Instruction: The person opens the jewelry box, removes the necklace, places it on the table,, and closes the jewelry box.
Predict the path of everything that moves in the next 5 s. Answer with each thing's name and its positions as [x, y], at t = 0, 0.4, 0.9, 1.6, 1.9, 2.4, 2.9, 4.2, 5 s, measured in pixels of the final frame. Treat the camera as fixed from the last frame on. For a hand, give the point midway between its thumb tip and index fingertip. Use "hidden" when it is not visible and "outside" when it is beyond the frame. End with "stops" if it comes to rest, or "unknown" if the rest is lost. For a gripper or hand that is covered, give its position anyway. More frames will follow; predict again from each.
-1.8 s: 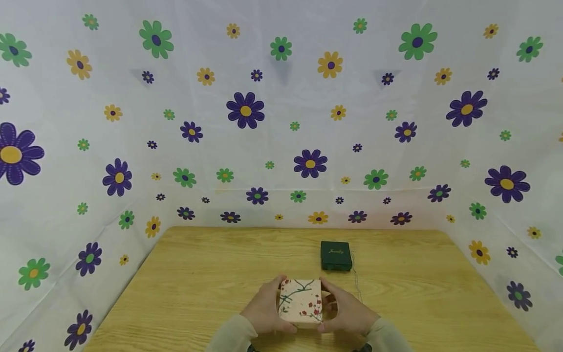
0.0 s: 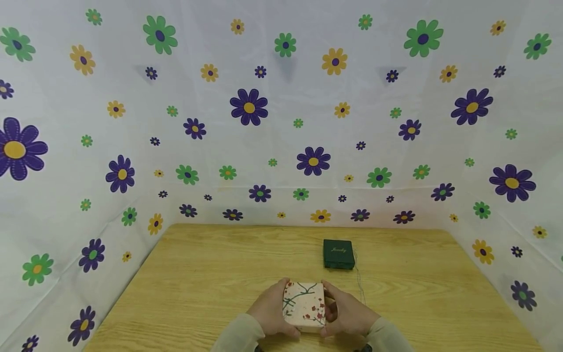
floral jewelry box lid: [304, 303] [305, 303] [305, 301] [304, 300] [305, 302] [306, 302] [307, 299] [302, 288] [271, 269]
cream jewelry box base: [306, 330] [307, 329] [310, 328] [308, 328] [307, 329] [308, 330] [308, 328] [306, 321] [305, 310]
black velvet insert pad: hidden hidden hidden hidden hidden hidden hidden [306, 318] [306, 306]

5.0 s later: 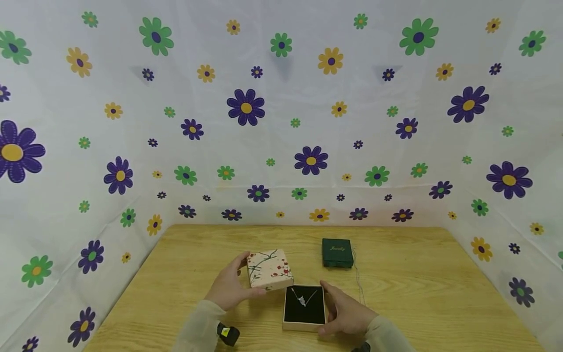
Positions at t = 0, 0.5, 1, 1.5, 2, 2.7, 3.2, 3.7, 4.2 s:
floral jewelry box lid: [269, 269] [255, 269] [249, 273] [245, 275] [244, 277] [247, 275] [242, 276] stops
left hand: [251, 264] [238, 263] [232, 267] [229, 270] [228, 275] [242, 261] [267, 274] [276, 284] [278, 287]

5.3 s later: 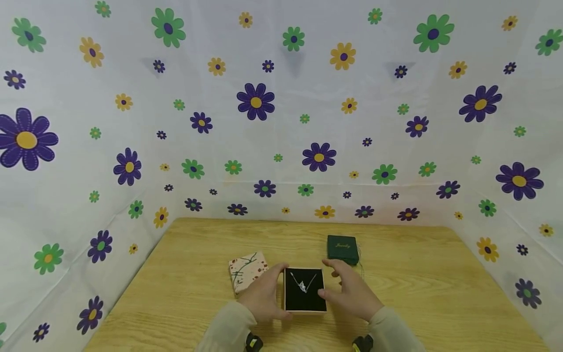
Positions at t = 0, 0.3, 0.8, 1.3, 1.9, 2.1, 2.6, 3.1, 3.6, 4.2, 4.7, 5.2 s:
silver pendant necklace: [303, 286] [303, 285] [303, 286] [306, 274] [313, 275] [317, 275] [325, 270] [329, 268] [331, 266] [322, 263] [318, 260] [317, 261]
right hand: [307, 268] [296, 275] [293, 282] [295, 267] [304, 266] [309, 265] [320, 260] [324, 258] [327, 256] [315, 251] [311, 247] [309, 249]

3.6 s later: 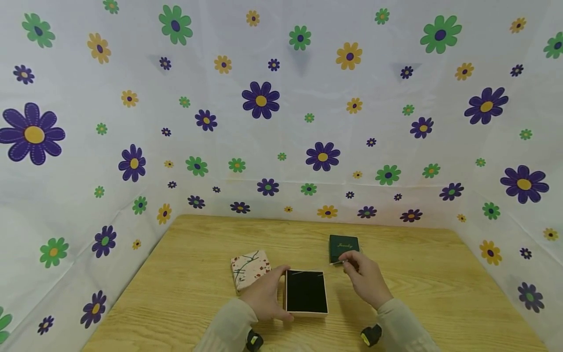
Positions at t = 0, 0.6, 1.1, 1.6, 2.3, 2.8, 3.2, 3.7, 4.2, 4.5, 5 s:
silver pendant necklace: [333, 266] [325, 263] [321, 259] [320, 260] [321, 263] [321, 271] [318, 283] [315, 293] [312, 297] stops
right hand: [329, 256] [318, 251] [314, 246] [312, 248] [313, 248] [311, 252] [308, 259] [300, 272] [299, 276] stops

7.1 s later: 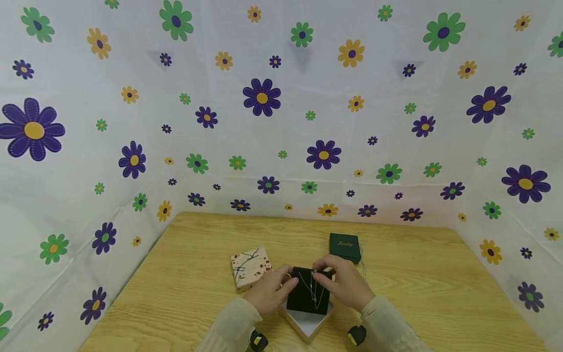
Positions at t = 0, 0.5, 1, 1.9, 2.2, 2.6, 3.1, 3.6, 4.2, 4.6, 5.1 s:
black velvet insert pad: [309, 291] [308, 287] [306, 287] [309, 298] [312, 302] [310, 303] [312, 303] [309, 302] [306, 312] [309, 301] [308, 306]
silver pendant necklace: [314, 288] [313, 287] [303, 275] [316, 288] [319, 284] [336, 255] [341, 249] [347, 248] [346, 242] [371, 239] [358, 235]
right hand: [301, 267] [292, 268] [292, 266] [299, 262] [302, 255] [320, 227] [327, 219] [335, 218] [343, 211] [354, 205] [349, 210]

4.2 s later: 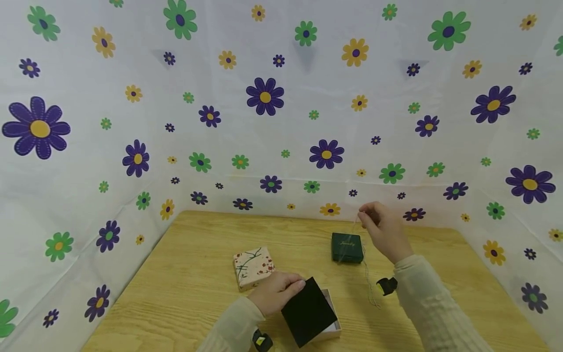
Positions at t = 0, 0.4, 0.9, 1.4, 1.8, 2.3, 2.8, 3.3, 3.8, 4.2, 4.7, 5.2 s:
cream jewelry box base: [328, 325] [328, 325] [328, 325] [331, 330] [331, 334] [332, 340] [323, 332] [314, 321] [312, 311] [315, 307] [324, 308] [329, 314]
silver pendant necklace: [349, 242] [374, 239] [361, 235] [342, 240] [345, 234] [335, 227] [332, 224] [325, 221] [320, 217] [327, 216] [329, 227] [328, 245]
left hand: [297, 276] [297, 267] [297, 275] [304, 300] [300, 302] [296, 302] stops
right hand: [346, 211] [357, 205] [352, 210] [343, 212] [332, 207] [324, 200] [322, 198] [315, 196] [312, 195] [317, 194] [318, 211] [321, 236]

